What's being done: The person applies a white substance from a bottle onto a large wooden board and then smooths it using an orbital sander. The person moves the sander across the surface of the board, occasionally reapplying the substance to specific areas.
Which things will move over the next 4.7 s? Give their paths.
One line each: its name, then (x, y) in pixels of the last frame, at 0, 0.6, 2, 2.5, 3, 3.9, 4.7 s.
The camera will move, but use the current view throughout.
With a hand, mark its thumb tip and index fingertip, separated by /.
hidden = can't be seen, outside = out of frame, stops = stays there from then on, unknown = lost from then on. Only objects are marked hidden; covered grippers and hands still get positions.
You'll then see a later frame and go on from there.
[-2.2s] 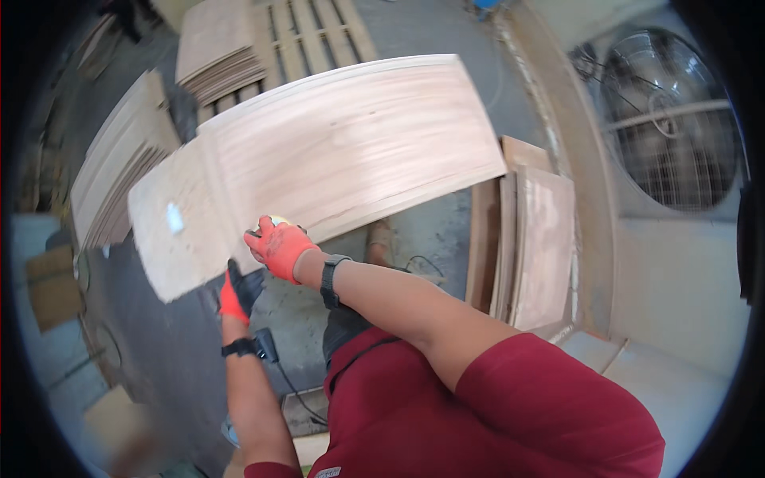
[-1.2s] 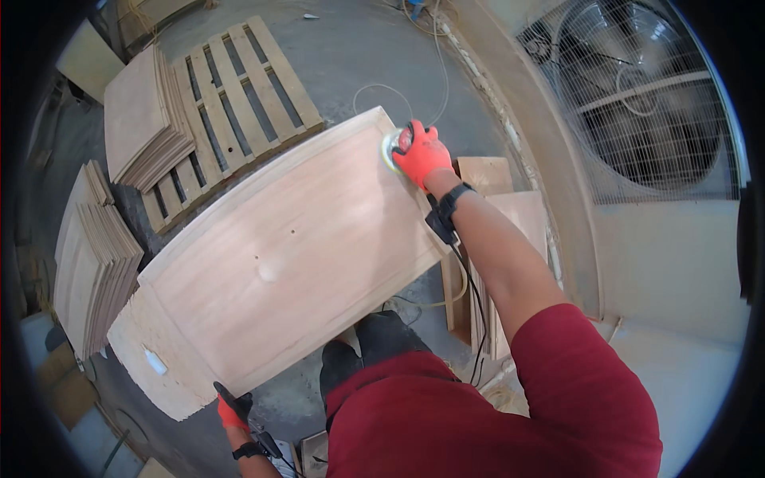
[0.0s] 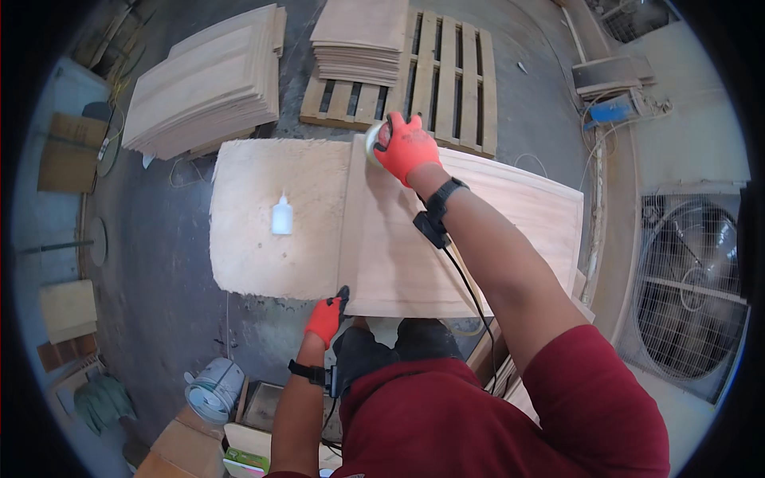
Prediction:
large framed wooden panel: (484, 229) (481, 236) (494, 243) (474, 247) (508, 256) (493, 241) (517, 239)
orbital sander: (380, 140) (419, 158) (531, 249) (364, 283) (462, 276) (572, 216) (560, 283)
left hand: (342, 293)/(343, 305) (343, 295)/(336, 304) (322, 276)/(328, 286) (304, 304)/(323, 307) (328, 257)/(322, 239) (333, 250)/(303, 225) (378, 266)/(345, 233)
right hand: (381, 147)/(394, 126) (418, 170)/(433, 149) (526, 258)/(545, 235) (370, 296)/(365, 268) (458, 292)/(469, 263) (570, 222)/(579, 209) (556, 298)/(568, 274)

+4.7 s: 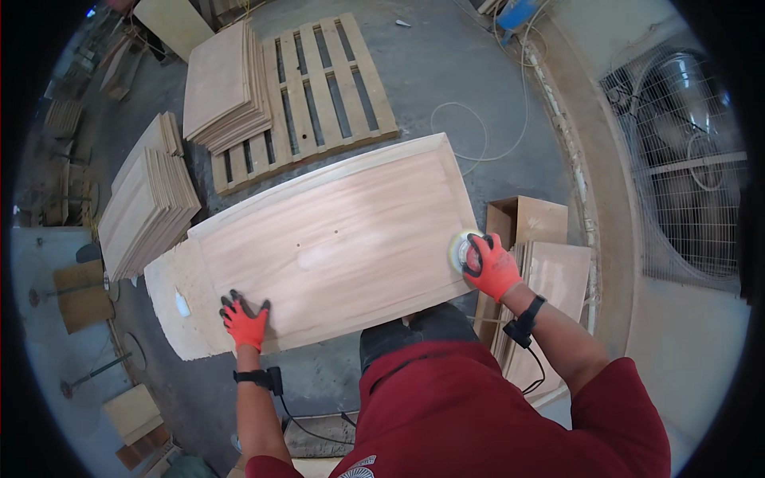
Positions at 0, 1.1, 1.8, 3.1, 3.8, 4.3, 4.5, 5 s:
large framed wooden panel: (337, 245) (419, 256) (339, 206) (408, 234) (357, 259) (364, 238) (375, 225) (453, 197)
orbital sander: (467, 252) (525, 329) (513, 328) (502, 320) (517, 298) (514, 232) (483, 181) (466, 179)
left hand: (265, 308)/(231, 293) (195, 301)/(185, 270) (182, 197)/(174, 162) (197, 245)/(195, 220) (339, 333)/(333, 309) (364, 290)/(349, 258) (382, 248)/(361, 220) (359, 260)/(341, 232)
right hand: (469, 272)/(475, 238) (526, 339)/(539, 311) (513, 340)/(529, 310) (503, 333)/(517, 300) (520, 307)/(533, 277) (519, 233)/(525, 211) (491, 175)/(489, 163) (475, 181)/(471, 164)

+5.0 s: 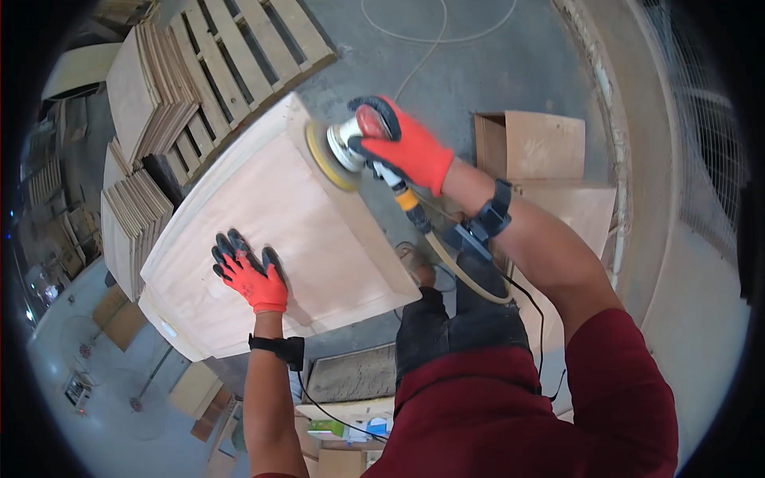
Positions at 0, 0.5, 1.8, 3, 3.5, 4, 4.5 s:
orbital sander: (347, 146) (418, 273) (337, 95) (341, 136) (378, 188) (384, 202) (389, 244)
left hand: (271, 265)/(239, 245) (249, 245)/(223, 229) (282, 271)/(249, 249) (267, 263)/(234, 241) (261, 257)/(231, 236) (259, 254)/(230, 232) (251, 261)/(226, 240)
right hand: (356, 150)/(360, 111) (426, 289)/(430, 234) (342, 99)/(339, 69) (351, 154)/(349, 101) (374, 173)/(365, 162) (388, 213)/(382, 179) (398, 266)/(397, 216)

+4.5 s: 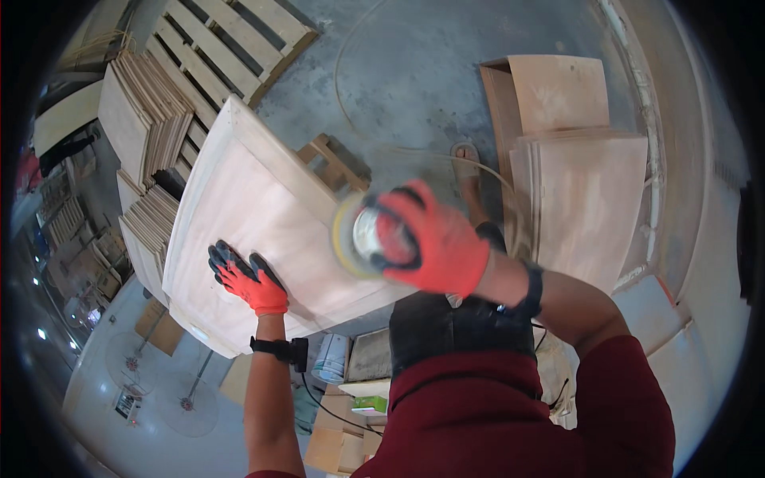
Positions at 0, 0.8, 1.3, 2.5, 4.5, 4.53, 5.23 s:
large framed wooden panel: (257, 233) (260, 224) (262, 228) (258, 278) (251, 245) stops
orbital sander: (373, 234) (423, 244) (391, 295) (460, 323) (468, 346) stops
small white glue bottle: (197, 332) (197, 332) (197, 332) (197, 332) (337, 269) (337, 269) (351, 267)
left hand: (252, 263)/(223, 248) (247, 250)/(219, 242) (264, 237)/(231, 228) (261, 294)/(226, 284) (333, 288)/(332, 264) (334, 287)/(332, 264) (348, 287)/(347, 261)
right hand: (388, 258)/(377, 201) (423, 243)/(417, 215) (405, 313)/(388, 287) (478, 334)/(456, 316) (465, 364)/(486, 343) stops

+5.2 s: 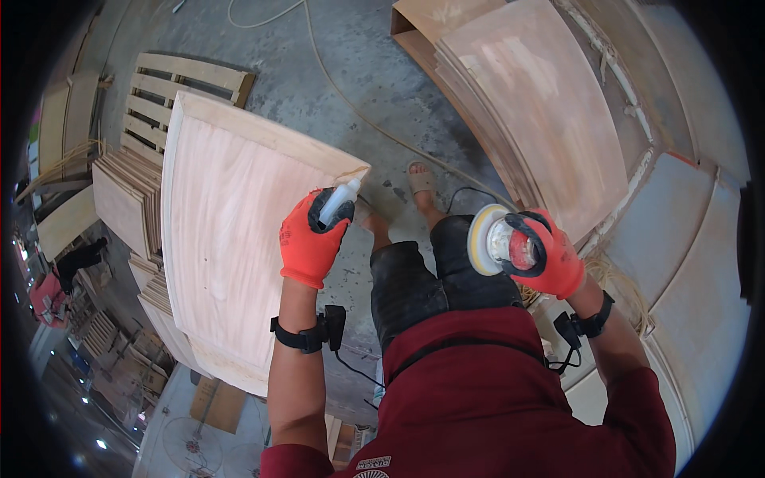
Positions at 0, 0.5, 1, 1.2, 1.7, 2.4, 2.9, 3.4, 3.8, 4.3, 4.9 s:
orbital sander: (498, 241) (386, 192) (389, 174) (426, 169) (401, 154) (254, 107) (268, 64) (319, 69) (319, 73) (322, 71) (243, 82)
small white glue bottle: (339, 201) (274, 220) (261, 225) (261, 226) (257, 229) (193, 184) (168, 134) (167, 129) (171, 131) (173, 136) (158, 155)
left hand: (343, 221)/(332, 195) (276, 228)/(272, 214) (269, 224)/(276, 217) (271, 225)/(276, 218) (278, 230)/(282, 214) (235, 196)/(233, 180) (213, 142)/(216, 141) (212, 138)/(216, 141) (220, 144)/(217, 142) (221, 151)/(217, 149) (200, 167)/(206, 163)
right hand: (512, 270)/(516, 222) (401, 227)/(378, 186) (399, 209)/(382, 159) (434, 197)/(439, 142) (409, 190)/(403, 131) (281, 118)/(239, 100) (301, 69)/(251, 37) (354, 80)/(307, 41) (357, 85)/(307, 43) (360, 84)/(310, 42) (276, 89)/(231, 64)

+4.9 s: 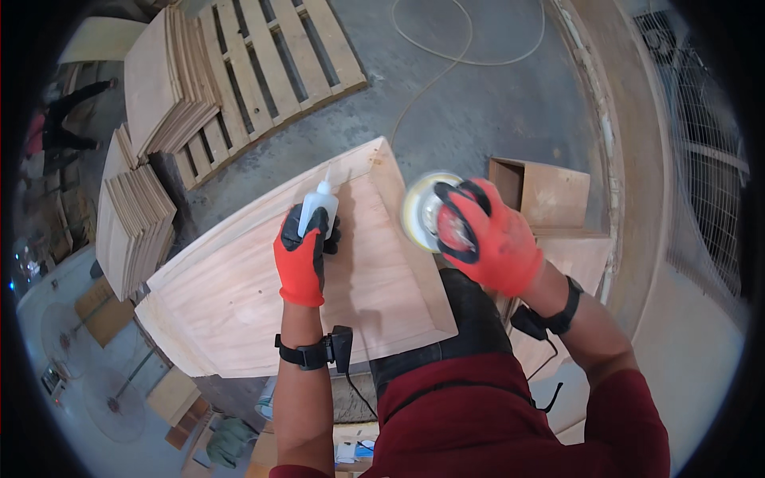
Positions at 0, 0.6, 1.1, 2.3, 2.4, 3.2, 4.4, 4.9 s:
large framed wooden panel: (305, 272) (305, 272) (305, 272) (305, 272) (305, 272) (295, 271) (309, 278) (316, 310)
orbital sander: (438, 214) (396, 169) (390, 211) (434, 291) (436, 296) (465, 351) (454, 344) (426, 331)
small white glue bottle: (319, 209) (321, 237) (302, 245) (193, 333) (194, 327) (191, 353) stops
left hand: (317, 212)/(316, 201) (327, 248)/(315, 225) (307, 244)/(312, 234) (200, 329)/(194, 328) (199, 327)/(192, 328) (250, 270)/(215, 248) (227, 256)/(204, 222) (241, 330)/(244, 296)
right hand: (452, 247)/(448, 195) (412, 198)/(386, 148) (411, 232)/(383, 186) (447, 302)/(436, 275) (446, 309)/(436, 282) (465, 371)/(494, 333) (463, 351)/(470, 336) (428, 341)/(447, 326)

